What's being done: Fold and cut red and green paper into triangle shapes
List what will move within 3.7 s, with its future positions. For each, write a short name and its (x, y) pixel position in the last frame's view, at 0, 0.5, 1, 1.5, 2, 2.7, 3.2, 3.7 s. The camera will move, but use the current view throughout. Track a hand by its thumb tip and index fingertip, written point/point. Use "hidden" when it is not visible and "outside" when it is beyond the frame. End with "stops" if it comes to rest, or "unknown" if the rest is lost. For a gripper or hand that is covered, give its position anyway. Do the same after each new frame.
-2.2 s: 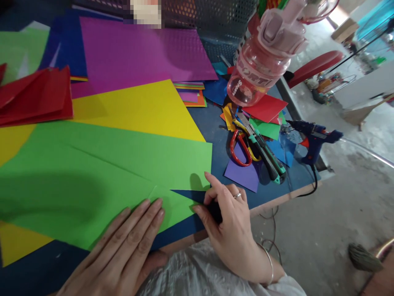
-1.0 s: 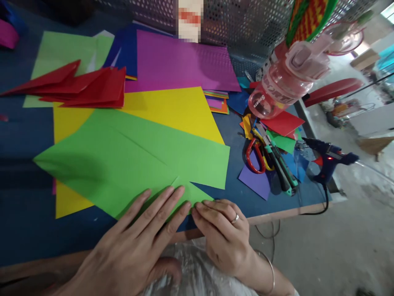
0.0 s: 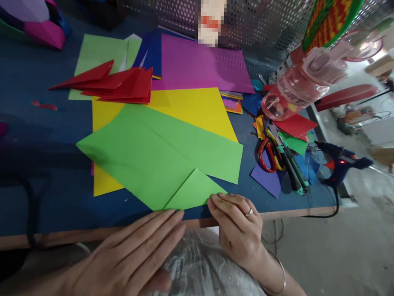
green paper strip with folded corner: (149, 163) (148, 163) (148, 159) (155, 159) (162, 164) (157, 160) (150, 161) (143, 162)
left hand: (167, 267)/(183, 228) (175, 260)/(178, 226) (178, 250)/(180, 232) (157, 240)/(165, 234) (156, 241)/(165, 230) (195, 234)/(202, 210) unknown
right hand: (221, 210)/(206, 202) (191, 224)/(180, 212) (196, 221)/(190, 211) (239, 220)/(220, 204) (243, 213)/(225, 201) (237, 210)/(223, 200) (277, 167)/(270, 155) (262, 162)/(266, 139)

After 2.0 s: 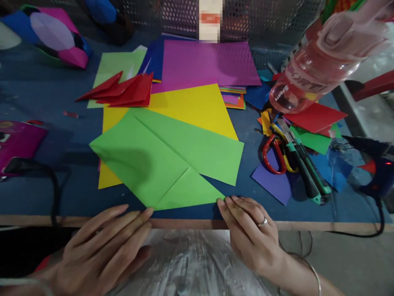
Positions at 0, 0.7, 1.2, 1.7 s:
green paper strip with folded corner: (154, 163) (149, 159) (142, 160) (133, 161)
red and yellow scissors: (275, 148) (275, 148) (275, 148) (267, 149)
left hand: (146, 236)/(155, 227) (183, 235)/(193, 211) unknown
right hand: (235, 219)/(219, 203) (229, 215)/(216, 203) (283, 168)/(274, 154) (264, 162)/(270, 135)

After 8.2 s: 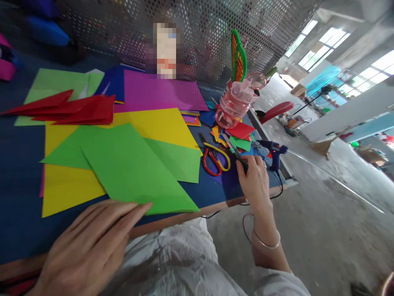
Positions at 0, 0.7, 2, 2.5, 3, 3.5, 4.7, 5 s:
green paper strip with folded corner: (137, 173) (131, 182) (136, 191) (131, 190) (126, 186) (129, 181) stops
green and black utility knife: (237, 154) (230, 186) (238, 159) stops
left hand: (121, 221)/(155, 205) (149, 211)/(150, 205) (144, 244)/(152, 210) (127, 236)/(126, 226) (109, 240)/(112, 242) (107, 249)/(116, 242) (126, 246)/(120, 224) (127, 246)/(123, 232)
right hand: (239, 161)/(239, 160) (233, 198)/(232, 183) (162, 255)/(152, 219) (178, 217)/(152, 215) (172, 200)/(162, 207) (156, 189)/(164, 195) (154, 186)/(160, 189) (153, 187)/(161, 189)

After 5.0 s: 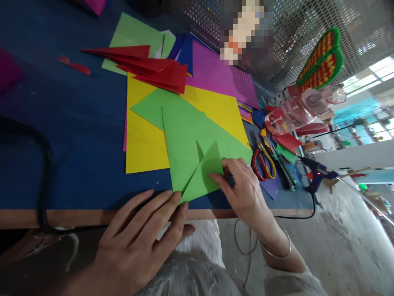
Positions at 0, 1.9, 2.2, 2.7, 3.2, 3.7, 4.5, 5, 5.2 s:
green paper strip with folded corner: (191, 155) (201, 157) (199, 155) (205, 156) (205, 156) (207, 156) (203, 150) (201, 156) (201, 155)
right hand: (212, 171)/(218, 175) (209, 187)/(206, 181) (212, 189)/(207, 180) (220, 188)/(212, 179) (219, 193)/(211, 179) (219, 193)/(212, 179) (212, 202)/(207, 183) (218, 206)/(213, 191) (250, 191)/(241, 188)

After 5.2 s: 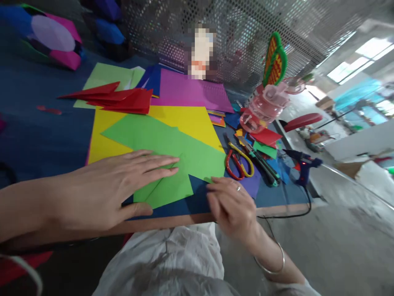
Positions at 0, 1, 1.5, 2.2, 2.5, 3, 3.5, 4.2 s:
red and yellow scissors: (236, 156) (176, 189) (158, 188) (187, 175) (202, 172) (190, 187) (175, 181) (160, 187)
left hand: (154, 202)/(179, 173) (158, 188)/(182, 168) (159, 188)/(181, 170) (159, 194)/(182, 168) (159, 194)/(181, 170) (161, 192)/(182, 169) (163, 185)/(184, 168) (160, 169)/(186, 166)
right hand: (213, 194)/(203, 192) (143, 187)/(170, 182) (125, 195)/(154, 186) (169, 176)/(179, 174) (185, 172)/(193, 171) (167, 182)/(183, 176) (155, 176)/(170, 174) (138, 184)/(153, 179)

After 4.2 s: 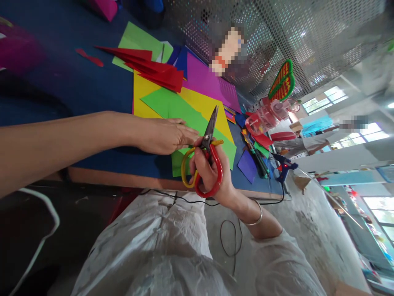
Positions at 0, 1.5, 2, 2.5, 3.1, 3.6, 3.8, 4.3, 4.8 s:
red and yellow scissors: (205, 153) (194, 151) (191, 152) (201, 149) (215, 152) (231, 152) (233, 152) (253, 151) (248, 153)
right hand: (192, 146)/(195, 147) (175, 141)/(183, 153) (170, 143)/(175, 148) (187, 141)/(188, 144) (204, 147)/(205, 149) (221, 148)/(223, 150) (225, 149)/(226, 150) (245, 147)/(239, 145) (251, 155)/(248, 147)

